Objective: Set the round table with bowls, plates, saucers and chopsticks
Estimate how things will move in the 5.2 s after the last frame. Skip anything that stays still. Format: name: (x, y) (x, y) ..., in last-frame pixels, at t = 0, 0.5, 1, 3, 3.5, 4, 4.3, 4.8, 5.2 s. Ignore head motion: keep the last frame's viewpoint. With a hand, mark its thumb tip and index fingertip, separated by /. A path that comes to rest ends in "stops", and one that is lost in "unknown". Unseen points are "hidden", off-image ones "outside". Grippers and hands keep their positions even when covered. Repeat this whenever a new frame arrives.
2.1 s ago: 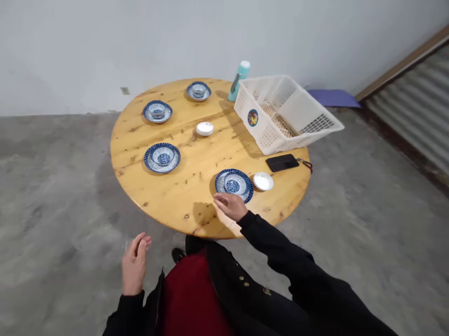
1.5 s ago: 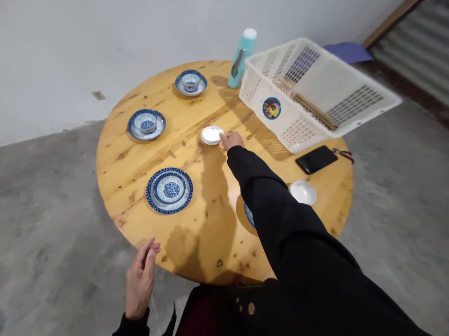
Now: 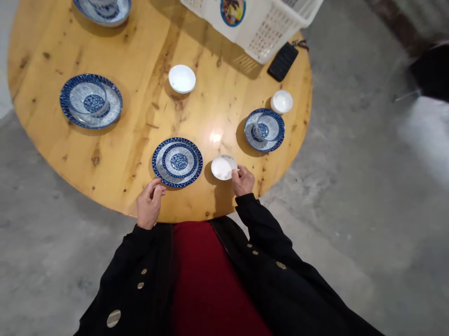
small white saucer: (182, 78) (182, 78) (182, 78) (182, 78) (180, 89) (182, 78) (162, 112) (114, 195) (110, 182)
left hand: (161, 185)/(162, 181) (164, 196)/(164, 191) (162, 199)/(162, 193) (127, 221)/(130, 216) (129, 221)/(134, 217) (132, 224)/(135, 218) (131, 219)/(135, 213) (42, 245)/(58, 233) (19, 238)/(38, 226)
right hand: (234, 170)/(232, 168) (228, 163)/(226, 159) (225, 165)/(223, 163) (185, 87)/(188, 96) (189, 89)/(191, 91) (190, 83)/(188, 86) (175, 113)/(174, 119) (131, 197)/(130, 198) (123, 190)/(122, 188)

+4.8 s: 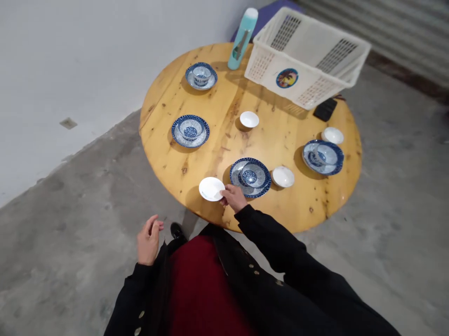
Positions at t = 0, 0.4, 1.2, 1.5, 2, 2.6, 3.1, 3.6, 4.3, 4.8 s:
small white saucer: (212, 189) (204, 180) (206, 157) (207, 157) (208, 153) (208, 154) (209, 153) (208, 155) (211, 155) (206, 156)
left hand: (158, 221)/(159, 216) (141, 213)/(145, 208) (153, 131)/(156, 137) (168, 118)/(168, 122) (182, 116)/(179, 120) (181, 117)/(176, 119) (182, 115)/(177, 118) (178, 108)/(177, 114) (173, 105)/(176, 109) (167, 106)/(171, 106)
right hand: (222, 193)/(221, 193) (210, 188)/(209, 187) (206, 162)/(208, 164) (206, 161)/(208, 163) (202, 158)/(203, 160) (200, 159)/(202, 161) (201, 158)/(202, 160) (201, 160)/(203, 160) (205, 160)/(207, 160) (230, 144)/(231, 146)

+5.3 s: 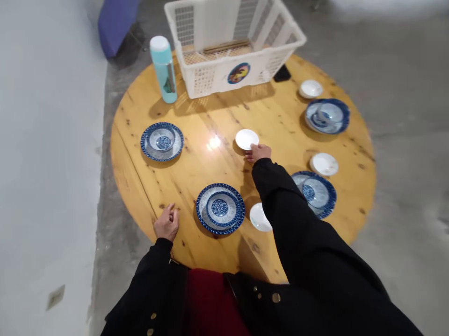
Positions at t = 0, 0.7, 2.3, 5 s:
small white saucer: (247, 139) (181, 171) (175, 171) (175, 171)
left hand: (175, 212)/(173, 205) (173, 175)/(177, 179) (158, 188)/(158, 181) outside
right hand: (250, 146)/(247, 148) (192, 171)/(189, 172) (265, 220)/(264, 213) unknown

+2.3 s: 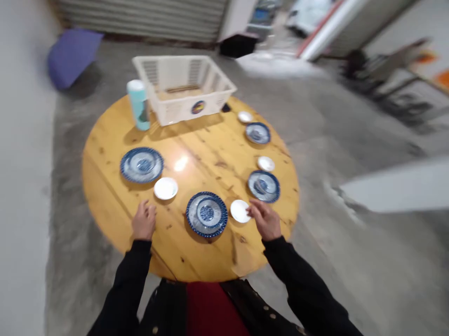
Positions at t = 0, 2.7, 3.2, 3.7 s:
left hand: (152, 206)/(149, 201) (338, 135)/(337, 136) (311, 104)/(309, 105) (288, 89)/(285, 91)

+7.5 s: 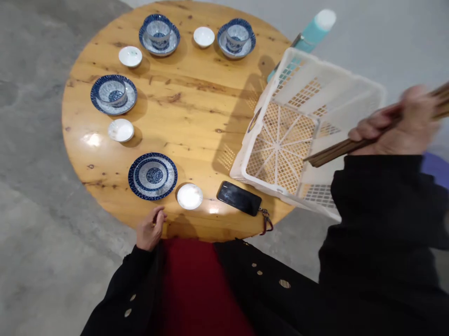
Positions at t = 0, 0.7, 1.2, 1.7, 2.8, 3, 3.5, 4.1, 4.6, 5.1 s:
bunch of wooden chopsticks: hidden (218, 147) (216, 141) (170, 202) (154, 197) (155, 195) (135, 192) stops
pair of wooden chopsticks: hidden hidden hidden hidden (167, 200) (168, 200) (190, 196) stops
left hand: (163, 212)/(165, 209) (142, 231)/(145, 226) (159, 212)/(160, 198) (159, 230)/(168, 233) (148, 224)/(153, 225) (150, 224)/(154, 224) (136, 220)/(139, 221) stops

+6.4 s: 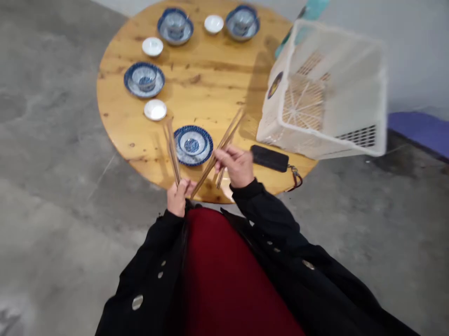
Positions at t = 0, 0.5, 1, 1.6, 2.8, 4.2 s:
bunch of wooden chopsticks: (173, 157) (129, 201) (136, 214) (84, 198) (85, 119) (80, 69)
pair of wooden chopsticks: (217, 154) (206, 173) (207, 170) (146, 178) (150, 107) (148, 109)
left hand: (185, 178)/(187, 183) (153, 209)/(158, 212) (161, 226)/(163, 226) (107, 216)/(117, 215) (80, 139)/(91, 148) (63, 80)/(73, 94)
right hand: (215, 151)/(217, 161) (201, 179)/(199, 181) (203, 174)/(207, 180) (139, 178)/(150, 181) (150, 103)/(152, 104) (124, 120)/(144, 128)

